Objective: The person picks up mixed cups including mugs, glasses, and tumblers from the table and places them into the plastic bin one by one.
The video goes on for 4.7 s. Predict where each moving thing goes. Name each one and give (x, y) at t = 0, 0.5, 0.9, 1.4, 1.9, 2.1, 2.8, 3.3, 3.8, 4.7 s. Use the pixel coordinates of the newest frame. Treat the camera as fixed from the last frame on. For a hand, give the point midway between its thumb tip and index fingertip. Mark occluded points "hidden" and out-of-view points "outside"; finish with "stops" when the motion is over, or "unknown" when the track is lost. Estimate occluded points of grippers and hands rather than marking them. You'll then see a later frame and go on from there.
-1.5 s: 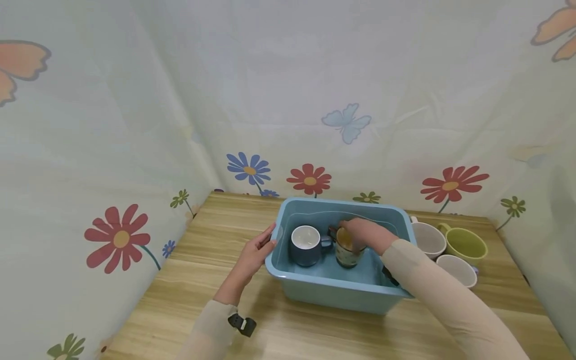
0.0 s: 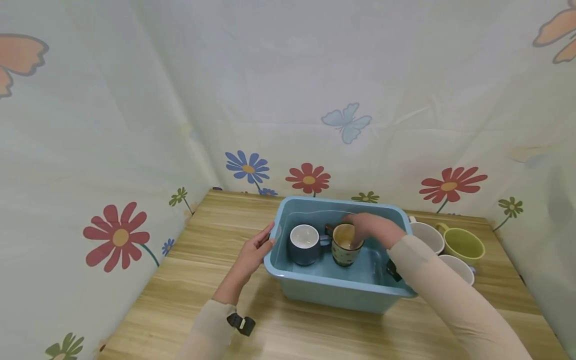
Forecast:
right hand: (339, 233) (343, 227) (345, 223) (348, 220) (357, 220) (360, 222) (394, 226) (417, 236) (424, 241) (428, 250)

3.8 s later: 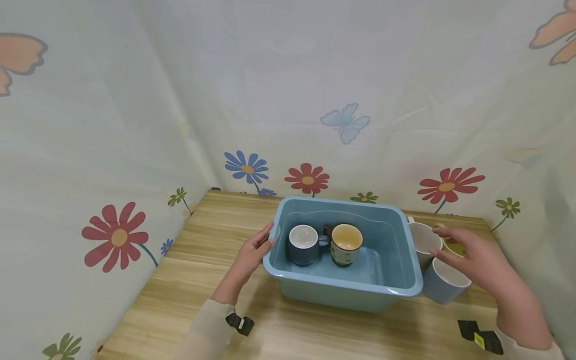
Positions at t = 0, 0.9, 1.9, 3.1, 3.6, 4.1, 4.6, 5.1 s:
right hand: (422, 241) (426, 250) (427, 259) (429, 265) stops

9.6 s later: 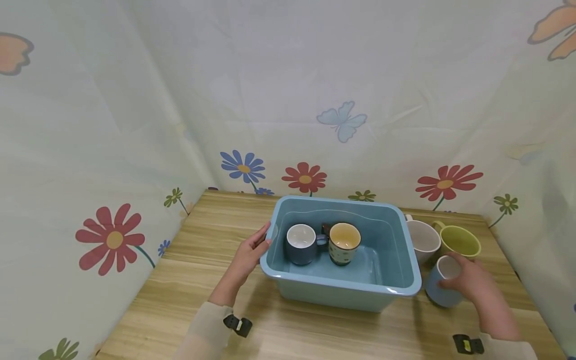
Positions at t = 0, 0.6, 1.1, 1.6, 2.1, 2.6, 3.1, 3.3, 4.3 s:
light blue mug with white interior: (445, 281) (446, 280) (448, 278) (454, 274) (460, 271) (463, 266) (464, 259) (462, 252) (445, 232)
right hand: (434, 267) (435, 265) (437, 263) (442, 259) (449, 256) (452, 250) (452, 243) (451, 238) (436, 220)

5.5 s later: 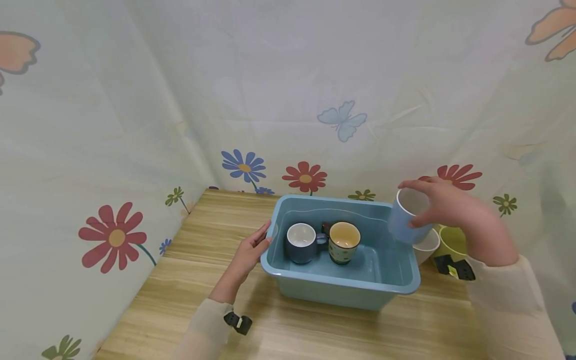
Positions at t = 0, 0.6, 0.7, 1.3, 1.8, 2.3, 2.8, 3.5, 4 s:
light blue mug with white interior: (410, 216) (398, 215) (396, 215) (388, 221) (385, 224) (383, 227) (383, 229) (382, 232) (380, 234)
right hand: (396, 205) (383, 205) (380, 205) (372, 212) (368, 215) (367, 217) (366, 220) (365, 224) (363, 225)

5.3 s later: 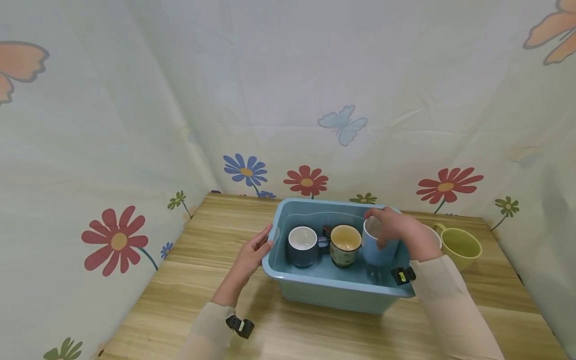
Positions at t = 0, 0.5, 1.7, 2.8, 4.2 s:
light blue mug with white interior: (380, 241) (378, 244) (374, 252) (369, 259) (369, 261)
right hand: (363, 232) (363, 237) (361, 244) (354, 250) (356, 251)

